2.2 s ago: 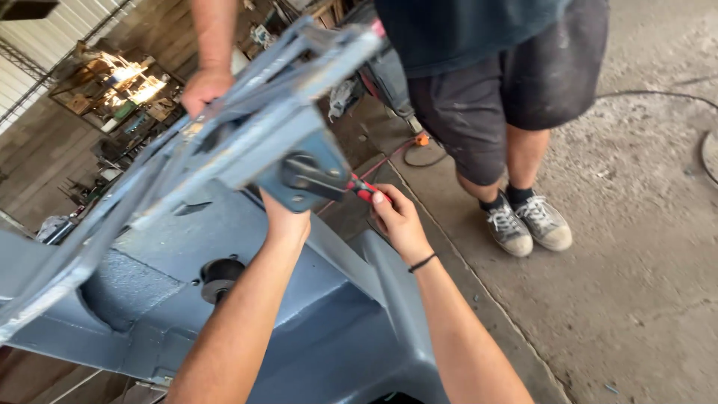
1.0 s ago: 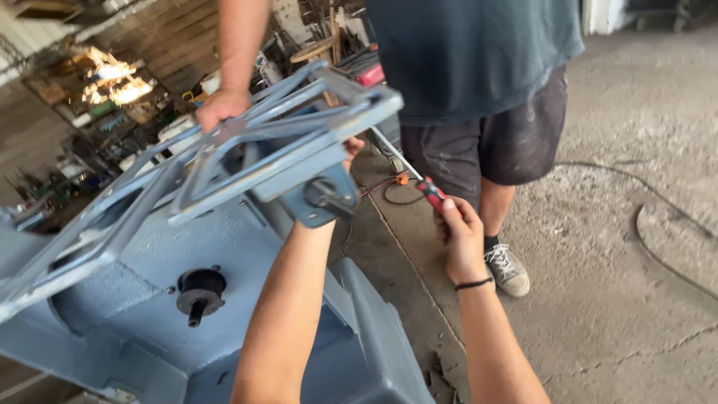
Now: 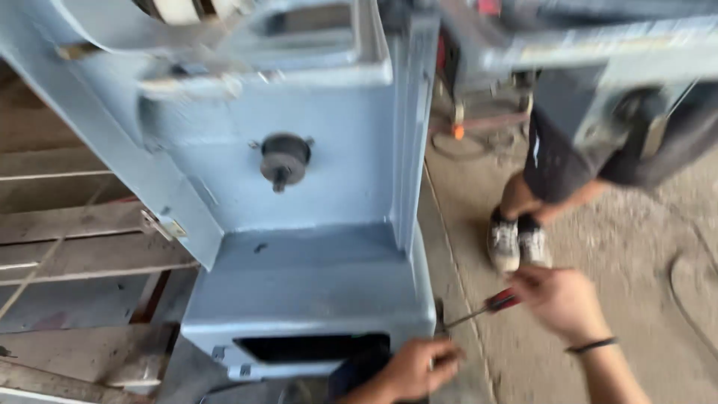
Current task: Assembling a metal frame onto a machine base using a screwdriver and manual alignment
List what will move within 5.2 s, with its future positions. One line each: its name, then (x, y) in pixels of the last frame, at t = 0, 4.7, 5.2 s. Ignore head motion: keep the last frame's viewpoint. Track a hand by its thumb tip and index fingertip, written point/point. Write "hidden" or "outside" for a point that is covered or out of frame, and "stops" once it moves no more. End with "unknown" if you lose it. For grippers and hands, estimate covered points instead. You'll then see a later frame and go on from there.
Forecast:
right hand: (511, 279)/(516, 278) (558, 120)/(551, 122) (556, 143)/(553, 126)

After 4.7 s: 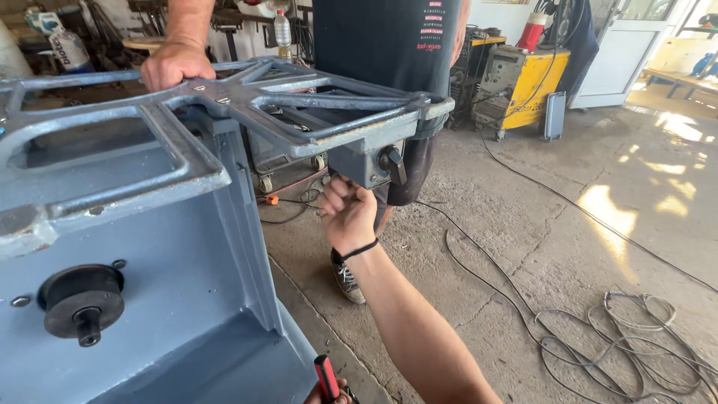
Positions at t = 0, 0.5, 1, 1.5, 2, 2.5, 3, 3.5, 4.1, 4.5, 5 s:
red-handled screwdriver: hidden hidden (326, 382) (323, 389) (336, 390) (334, 397) (338, 394) (336, 398) outside outside outside
right hand: (352, 179)/(348, 182) (358, 196)/(351, 185) (377, 184)/(373, 187) (382, 194)/(374, 200) (401, 163)/(415, 215) (394, 189)/(430, 182) (399, 150)/(397, 195) (309, 182)/(328, 126) (305, 128)/(301, 133) (309, 162)/(303, 137) (298, 161)/(292, 126)

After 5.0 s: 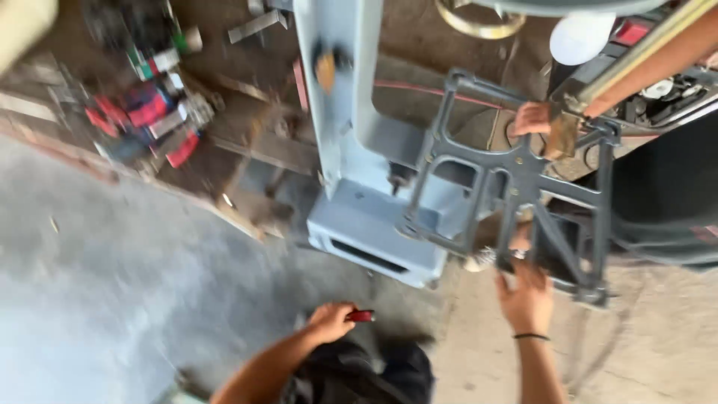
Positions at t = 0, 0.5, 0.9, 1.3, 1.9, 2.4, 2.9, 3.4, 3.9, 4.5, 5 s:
red-handled screwdriver: (358, 316) (216, 310) (220, 234) (222, 169) (215, 106) (222, 107) (211, 115) stops
left hand: (354, 323)/(360, 308) (220, 321)/(221, 308) (218, 237)/(212, 235) (227, 180)/(218, 166) (213, 113)/(209, 96) (214, 103)/(214, 93) (269, 182)/(280, 169) (263, 209)/(267, 201) (222, 320)/(227, 322) (140, 330)/(145, 335) (71, 339)/(69, 341)
right hand: (499, 272)/(515, 258) (504, 275)/(505, 273) (512, 269)/(514, 273) (497, 252)/(503, 252) (434, 152)/(433, 152) (437, 152)/(434, 161) (276, 175)/(276, 183) (269, 205)/(266, 215) (256, 388)/(266, 389) (242, 403)/(253, 402) outside

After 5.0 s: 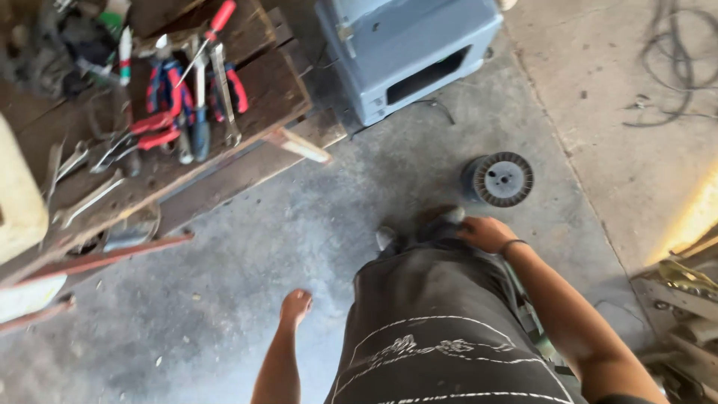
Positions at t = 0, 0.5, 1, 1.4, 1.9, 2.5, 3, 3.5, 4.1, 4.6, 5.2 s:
left hand: (314, 292)/(313, 297) (276, 189)/(282, 188) (345, 220)/(344, 220) (345, 139)/(346, 143) (359, 124)/(359, 125) (578, 78)/(569, 75) (619, 48)/(599, 55) outside outside outside outside
right hand: (457, 234)/(460, 229) (507, 220)/(509, 217) (493, 185)/(495, 185) (496, 127)/(498, 123) (531, 179)/(531, 183) outside outside outside outside outside outside

